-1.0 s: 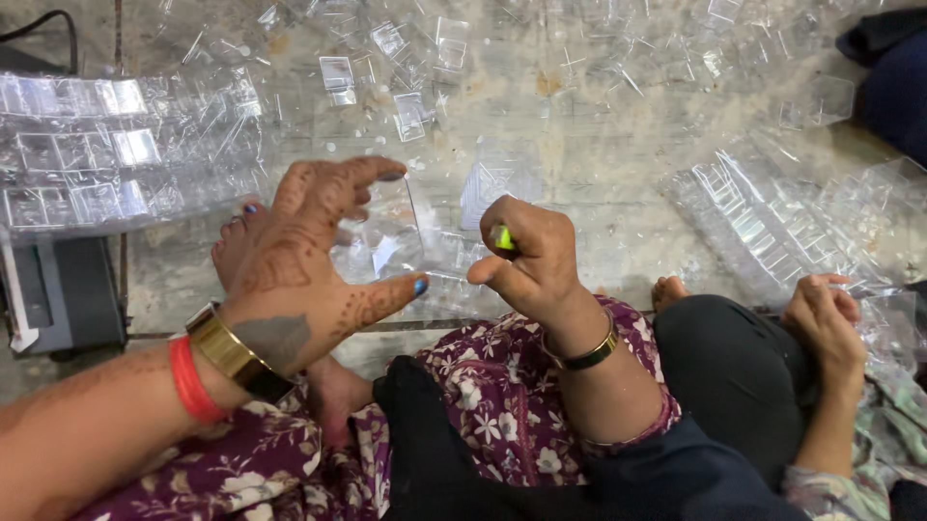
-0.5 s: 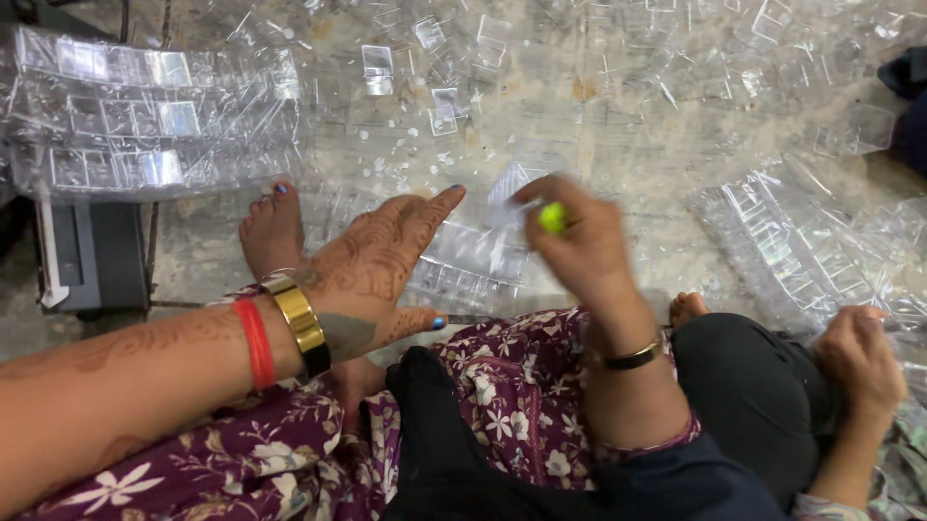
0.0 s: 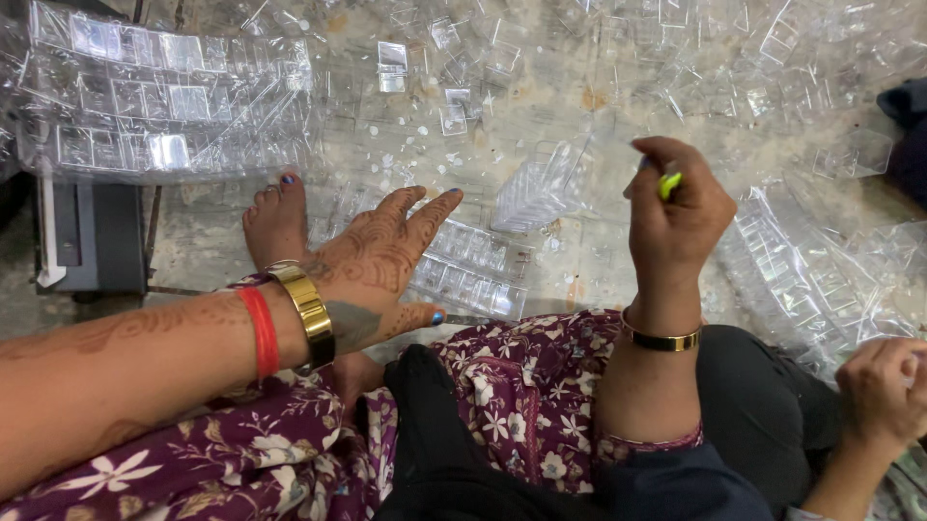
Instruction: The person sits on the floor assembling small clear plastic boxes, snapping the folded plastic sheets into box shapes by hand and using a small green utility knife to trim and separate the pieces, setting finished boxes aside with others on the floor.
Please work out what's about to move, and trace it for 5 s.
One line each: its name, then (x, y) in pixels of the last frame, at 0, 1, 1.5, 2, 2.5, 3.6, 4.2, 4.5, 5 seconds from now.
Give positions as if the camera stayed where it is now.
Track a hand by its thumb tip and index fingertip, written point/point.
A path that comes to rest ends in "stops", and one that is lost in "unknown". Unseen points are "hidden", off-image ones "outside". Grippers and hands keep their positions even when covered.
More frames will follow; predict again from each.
small green utility knife: (668, 184) (690, 178) (691, 192) (649, 298) (547, 298) (535, 270) (529, 275) (531, 281) (533, 296)
clear plastic box: hidden (454, 102) (449, 125) (413, 282) (471, 277) (477, 309) (472, 328) (474, 330) (471, 315)
left hand: (433, 319)/(453, 190) (469, 116)/(471, 84) (464, 154)/(445, 96) (383, 329)/(439, 240) (420, 339)/(473, 217) (436, 363)/(479, 230) (436, 357)/(501, 261) (442, 368)/(507, 264) (443, 348)/(501, 243)
right hand: (652, 156)/(641, 146) (678, 140)/(668, 134) (679, 158)/(670, 146) (617, 267)/(606, 262) (480, 309)/(523, 233) (526, 349)/(515, 266) (527, 390)/(511, 272) (524, 394)/(513, 265) (516, 365)/(525, 288)

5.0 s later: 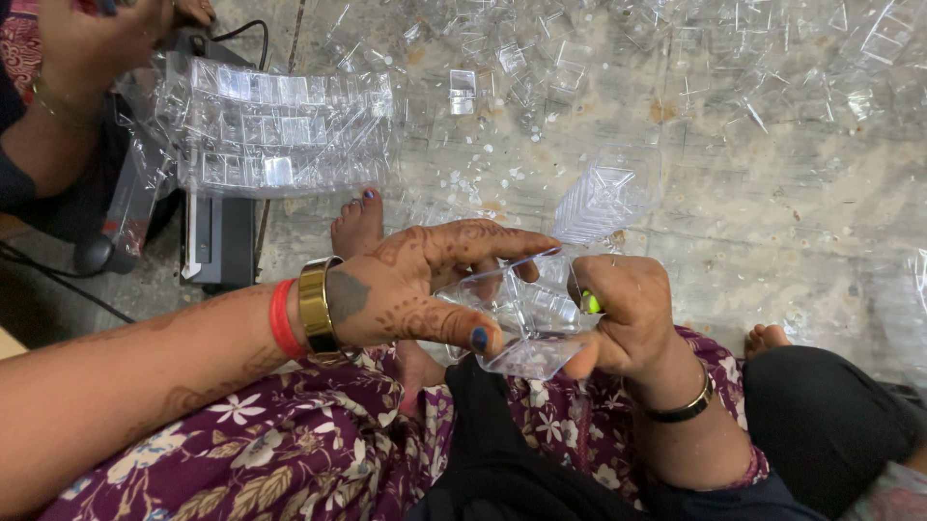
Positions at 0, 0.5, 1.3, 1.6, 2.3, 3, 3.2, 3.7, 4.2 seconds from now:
small green utility knife: (589, 302) (607, 301) (627, 328) (597, 256) (581, 299) (577, 279) (574, 285) (573, 332) (606, 289)
clear plastic box: (521, 318) (471, 264) (498, 251) (522, 289) (507, 305) (515, 351) (513, 354) (505, 344) (506, 315)
left hand: (488, 346)/(554, 245) (498, 315)/(511, 204) (506, 315)/(520, 172) (496, 365)/(546, 215) (491, 391)/(551, 234) (504, 328)/(540, 285) (509, 328)/(542, 298) (496, 320)/(531, 279) (506, 357)/(528, 252)
right hand: (568, 373)/(582, 295) (578, 348)/(593, 297) (560, 275)/(576, 257) (561, 345)/(570, 226) (540, 356)/(577, 294) (564, 397)/(571, 274) (560, 404)/(568, 280) (532, 373)/(588, 324) (608, 383)/(599, 296)

